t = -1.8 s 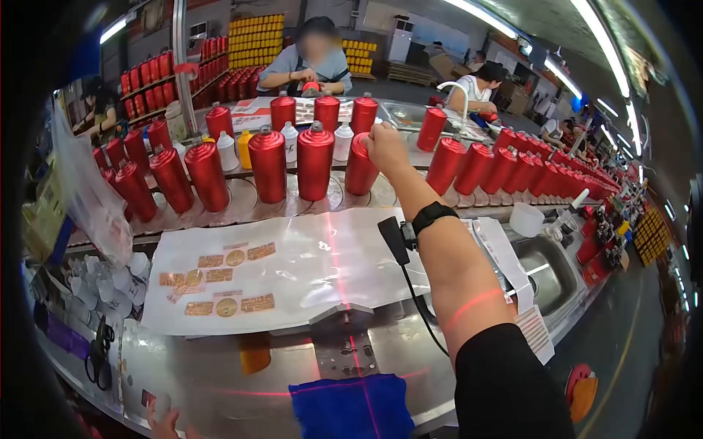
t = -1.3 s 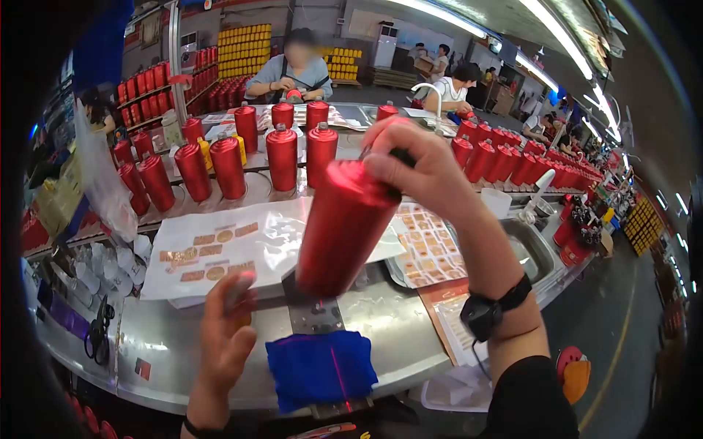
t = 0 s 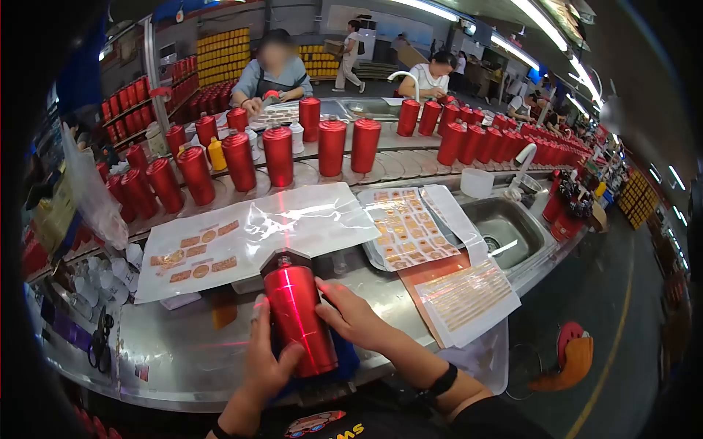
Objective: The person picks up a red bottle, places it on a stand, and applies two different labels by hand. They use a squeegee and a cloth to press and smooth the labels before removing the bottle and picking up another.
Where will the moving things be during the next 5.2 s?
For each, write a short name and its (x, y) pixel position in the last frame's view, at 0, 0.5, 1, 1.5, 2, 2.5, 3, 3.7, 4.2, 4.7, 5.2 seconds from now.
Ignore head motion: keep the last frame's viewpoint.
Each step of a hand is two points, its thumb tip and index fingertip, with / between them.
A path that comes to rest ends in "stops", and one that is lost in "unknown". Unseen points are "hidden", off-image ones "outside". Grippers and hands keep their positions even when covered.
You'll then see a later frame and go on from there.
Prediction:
red bottle: (299, 318) (295, 319) (297, 319) (297, 318) (297, 319) (299, 319) (299, 319) (298, 320) (305, 314) (310, 353) (310, 353)
gold Chinese character label: hidden hidden hidden hidden hidden hidden hidden hidden (456, 254) (351, 276) (326, 272)
left hand: (306, 349)/(264, 299) (315, 372)/(271, 319) (322, 374)/(266, 320) (321, 374)/(271, 323) (321, 371)/(265, 317) (320, 372)/(270, 320) (322, 369)/(271, 317) (318, 368)/(269, 320) (301, 373)/(277, 318) (342, 296)/(336, 259) (323, 285)/(322, 275)
right hand: (317, 310)/(318, 277) (326, 360)/(324, 309) (331, 375)/(324, 311) (332, 374)/(324, 311) (331, 372)/(321, 310) (332, 371)/(322, 312) (423, 234)/(408, 227) (457, 257)/(450, 247) (454, 252)/(459, 257) (343, 271)/(334, 271) (329, 272)/(331, 265)

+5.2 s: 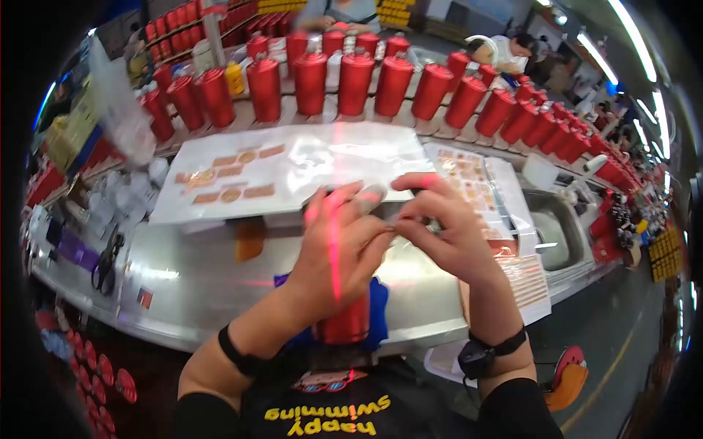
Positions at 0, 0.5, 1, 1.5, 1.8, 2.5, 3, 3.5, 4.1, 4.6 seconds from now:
red bottle: (344, 318) (337, 273) (340, 276) (336, 277) (339, 275) stops
gold Chinese character label: (392, 228) (373, 162) (387, 203) (343, 264) (340, 261) (336, 257) stops
left hand: (385, 243)/(386, 230) (327, 269)/(307, 230) (319, 256)/(318, 229) (328, 268)/(303, 227) (341, 275)/(308, 228) (335, 270)/(306, 225) (330, 267)/(306, 225) (333, 269)/(306, 226) (325, 260)/(308, 224) (336, 268)/(305, 221)
right hand: (397, 230)/(401, 222) (372, 153)/(373, 146) (413, 193)/(421, 188) (347, 237)/(357, 229) (341, 232)/(351, 224) (336, 228)/(346, 219) (335, 228)/(346, 217) (335, 228)/(346, 217) (363, 286)/(358, 248) (356, 298)/(351, 259)

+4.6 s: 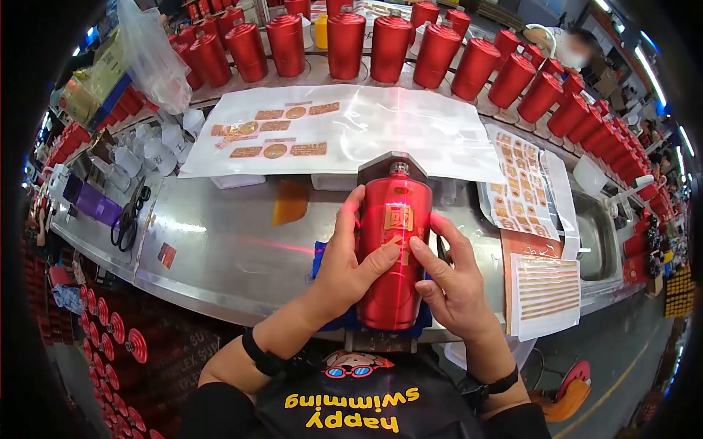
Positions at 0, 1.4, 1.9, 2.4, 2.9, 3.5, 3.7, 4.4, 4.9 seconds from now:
gold Chinese character label: (398, 233) (398, 232) (395, 233) (395, 232) (396, 232) (397, 235) (397, 235) (401, 220) (411, 237)
green squeegee: (439, 252) hidden hidden hidden hidden (470, 212) (425, 213) (464, 233) (410, 220)
left hand: (395, 247)/(362, 188) (391, 206)/(373, 175) (380, 201)/(377, 173) (379, 203)/(373, 173) (382, 203)/(380, 173) (396, 211)/(412, 172) (376, 175)/(385, 142) (407, 290)/(424, 240) (387, 329)/(362, 257)
right hand: (412, 283)/(413, 239) (414, 198)/(420, 172) (410, 197)/(416, 188) (415, 189)/(420, 165) (410, 209)/(416, 174) (466, 204)/(474, 183) (418, 200)/(416, 181) (459, 222)/(461, 212) (415, 225)/(413, 211)

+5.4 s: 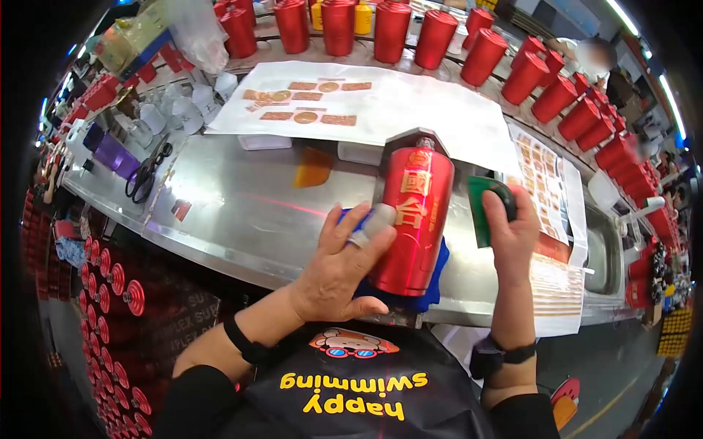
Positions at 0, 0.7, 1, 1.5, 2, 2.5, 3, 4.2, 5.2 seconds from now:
gold band label with medallion: (327, 87) (327, 87) (327, 87) (320, 77) (339, 77) (341, 52) (389, 41) (410, 224) (400, 252)
green squeegee: (488, 207) hidden hidden hidden hidden hidden (489, 53) (533, 229) (479, 268)
left hand: (394, 308)/(397, 230) (342, 249)/(352, 207) (318, 252)/(323, 222) (312, 246)/(318, 225) (314, 244)/(320, 224) (289, 222)/(296, 205) (370, 64)/(380, 73) (380, 226)/(372, 229) (376, 239)/(370, 245)
right hand: (484, 196)/(489, 193) (424, 76)/(399, 74) (385, 58)/(361, 66) (338, 69)/(312, 82) (323, 72)/(333, 63) (333, 34)/(347, 28) (440, 13)/(442, 21) (502, 230)/(514, 235) (456, 267)/(464, 275)

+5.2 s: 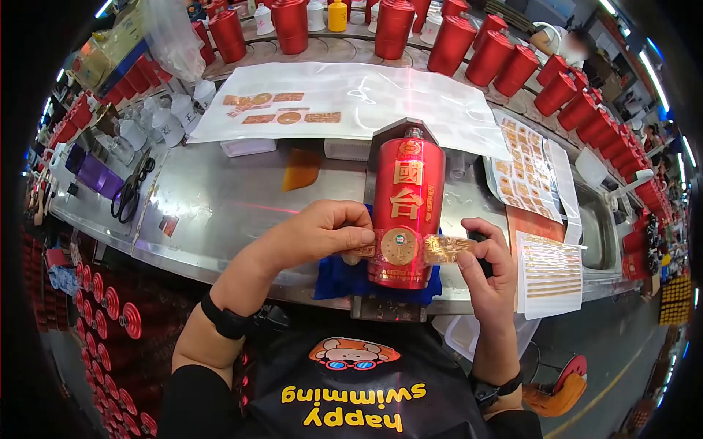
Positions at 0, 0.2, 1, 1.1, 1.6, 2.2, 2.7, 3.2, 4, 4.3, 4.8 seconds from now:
gold Chinese character label: (408, 185) (408, 185) (408, 185) (408, 185) (411, 186) (412, 185) (424, 188) stops
gold band label with medallion: (400, 246) (400, 245) (399, 245) (399, 245) (404, 245) (405, 243) (417, 246) stops
green squeegee: (481, 255) (481, 254) (464, 260) (469, 260) hidden hidden (460, 278) (419, 315) (449, 279) stops
left hand: (374, 235)/(368, 242) (373, 234)/(367, 243) (373, 237)/(364, 237) (370, 246)/(365, 214) (382, 285)/(371, 203) (379, 264)/(369, 199) (381, 286)/(375, 206) (388, 288)/(379, 229) (369, 283)/(388, 272) (389, 297)/(402, 270) (396, 271)/(374, 209)
right hand: (458, 256)/(466, 263) (457, 256)/(465, 262) (444, 255)/(446, 248) (449, 253)/(452, 239) (417, 292)/(433, 243) (418, 290)/(428, 246) (443, 285)/(460, 243) (428, 307)/(414, 288) (443, 296)/(426, 271) stops

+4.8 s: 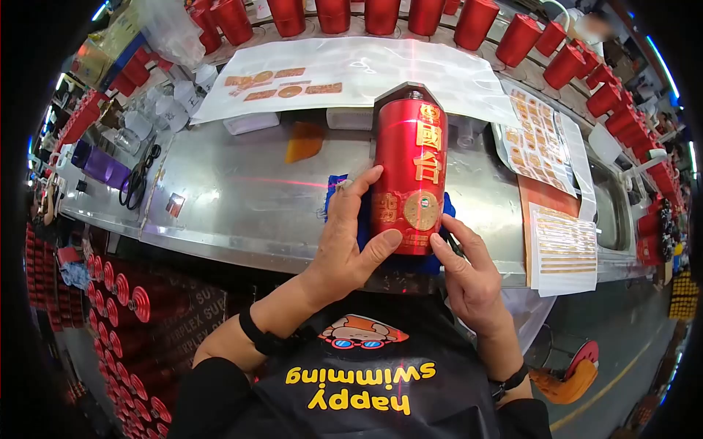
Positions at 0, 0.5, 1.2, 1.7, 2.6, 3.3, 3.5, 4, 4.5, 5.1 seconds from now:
gold Chinese character label: (427, 148) (431, 149) (419, 145) (417, 146) (399, 144) (391, 151) stops
gold band label with medallion: (421, 210) (420, 210) (407, 209) (407, 208) (390, 209) (405, 205) (405, 204) (405, 204) (413, 209) (414, 210)
green squeegee: (455, 245) hidden hidden (457, 223) (461, 225) (456, 220) (456, 219) (456, 220) (455, 220) hidden
left hand: (399, 237)/(375, 172) (410, 262)/(380, 171) (391, 228)/(371, 158) (400, 217)/(375, 160) (405, 265)/(374, 170) (417, 213)/(373, 145) (416, 212)/(373, 146) (418, 204)/(372, 142) (410, 195)/(378, 142) (405, 194)/(377, 140)
right hand: (451, 265)/(430, 236) (429, 262)/(445, 209) (421, 259)/(439, 205) (422, 258)/(430, 212) (425, 258)/(436, 209) (421, 262)/(430, 209) (422, 263)/(428, 212) (421, 262)/(427, 210) (421, 262)/(427, 210) (426, 261)/(442, 203)

